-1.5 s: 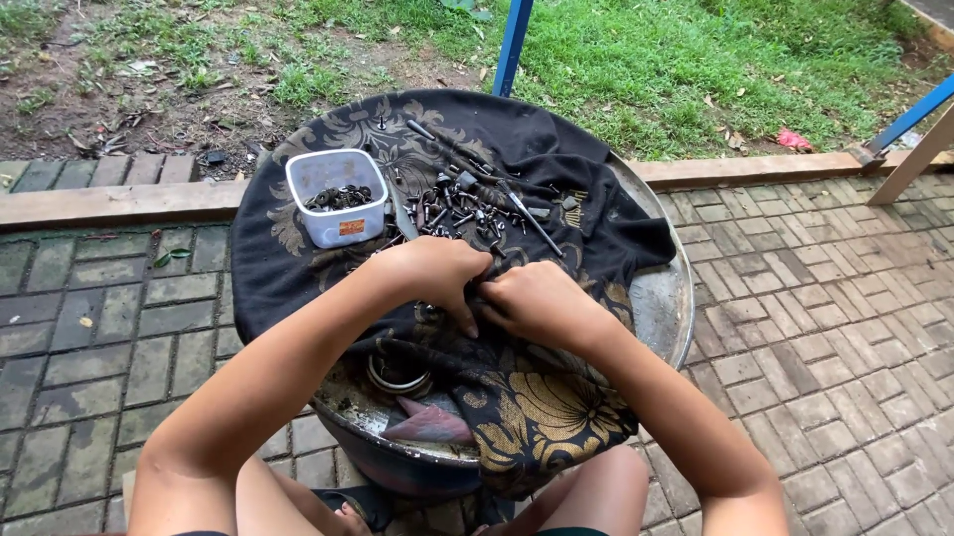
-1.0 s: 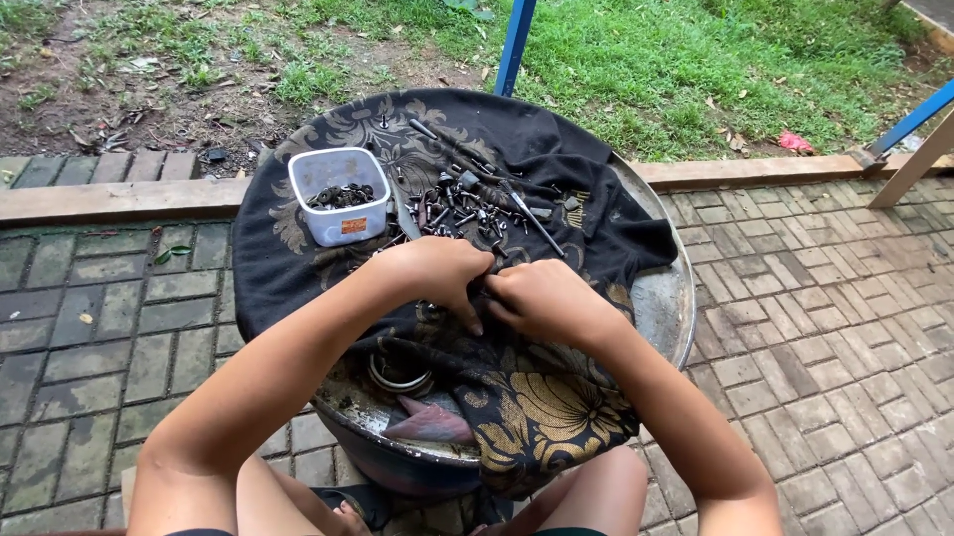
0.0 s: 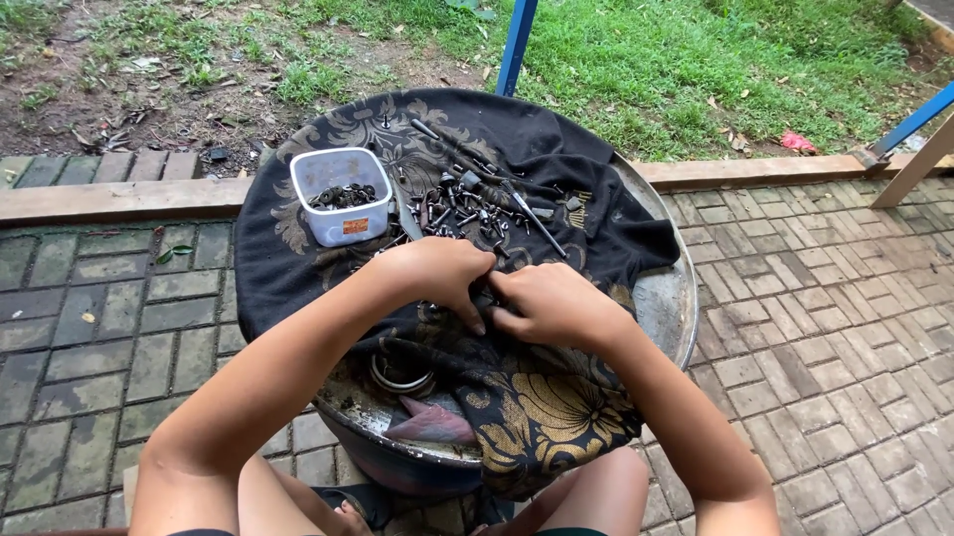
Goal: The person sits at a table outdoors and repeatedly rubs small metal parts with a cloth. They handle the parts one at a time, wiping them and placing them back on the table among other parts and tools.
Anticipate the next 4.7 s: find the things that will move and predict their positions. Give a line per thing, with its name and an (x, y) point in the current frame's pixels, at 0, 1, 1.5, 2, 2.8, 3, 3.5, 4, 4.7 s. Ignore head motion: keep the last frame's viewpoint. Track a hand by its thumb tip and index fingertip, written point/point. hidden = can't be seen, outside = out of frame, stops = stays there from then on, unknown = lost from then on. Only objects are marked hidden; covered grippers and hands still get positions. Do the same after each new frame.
right hand: (493, 313)/(510, 303) (496, 312)/(503, 294) (500, 310)/(506, 299) (499, 310)/(496, 292) (498, 312)/(503, 290) (499, 312)/(505, 289) (500, 312)/(505, 288) (499, 312)/(503, 285) (499, 311)/(499, 282)

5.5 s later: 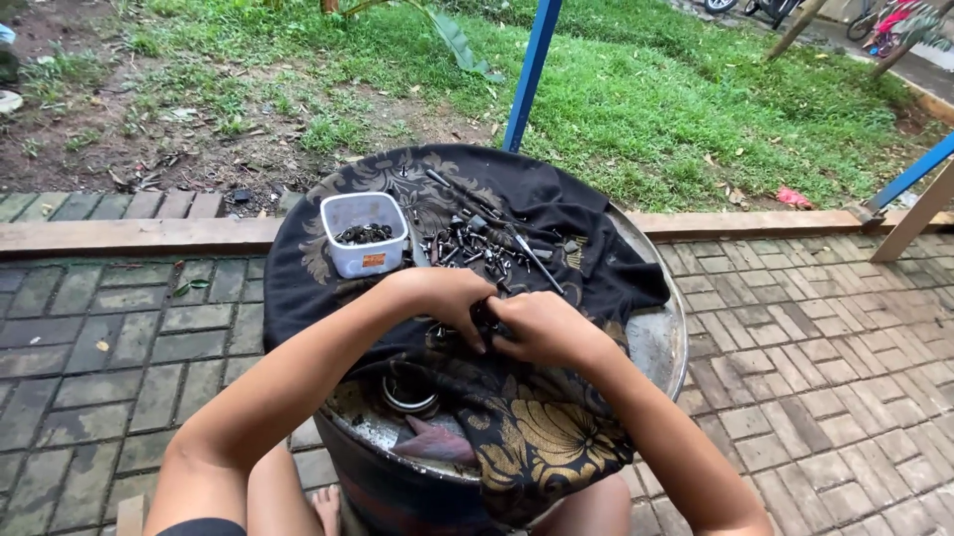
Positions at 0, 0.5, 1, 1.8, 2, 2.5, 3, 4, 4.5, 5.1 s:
right hand: (495, 343)/(498, 314) (506, 337)/(495, 313) (502, 336)/(494, 316) (501, 343)/(502, 320) (500, 342)/(502, 326) (499, 341)/(503, 328) stops

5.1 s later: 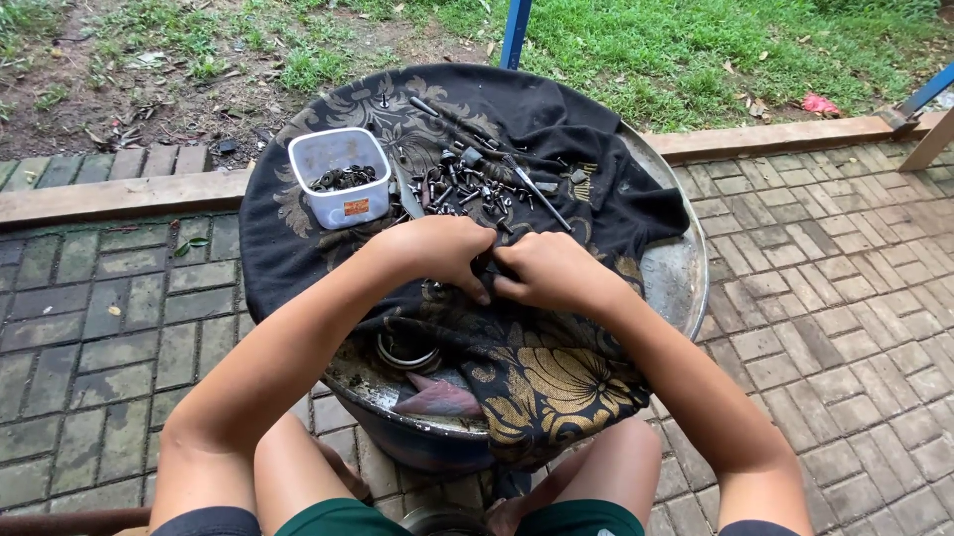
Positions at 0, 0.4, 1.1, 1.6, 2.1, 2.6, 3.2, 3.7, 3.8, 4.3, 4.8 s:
right hand: (494, 282)/(512, 272) (496, 281)/(509, 272) (494, 287)/(508, 274) (496, 293)/(506, 271) (523, 252)/(518, 221) (491, 279)/(511, 269) (484, 282)/(510, 278) stops

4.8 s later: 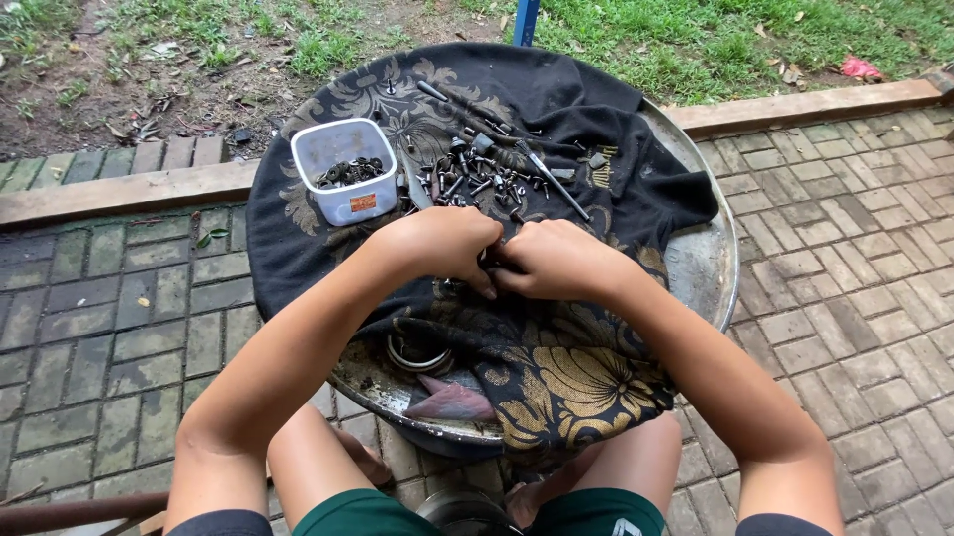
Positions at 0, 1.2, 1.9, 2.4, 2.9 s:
small dark metal part: (487, 259) (488, 262) (487, 264) (494, 264) (525, 265)
left hand: (493, 296)/(485, 258) (486, 295)/(482, 257) (486, 290)/(500, 245) (495, 289)/(507, 250) (518, 295)/(529, 258)
right hand: (492, 276)/(527, 274) (504, 271)/(527, 273) (507, 273)/(517, 267) (509, 275)/(527, 272) (536, 278)/(567, 282)

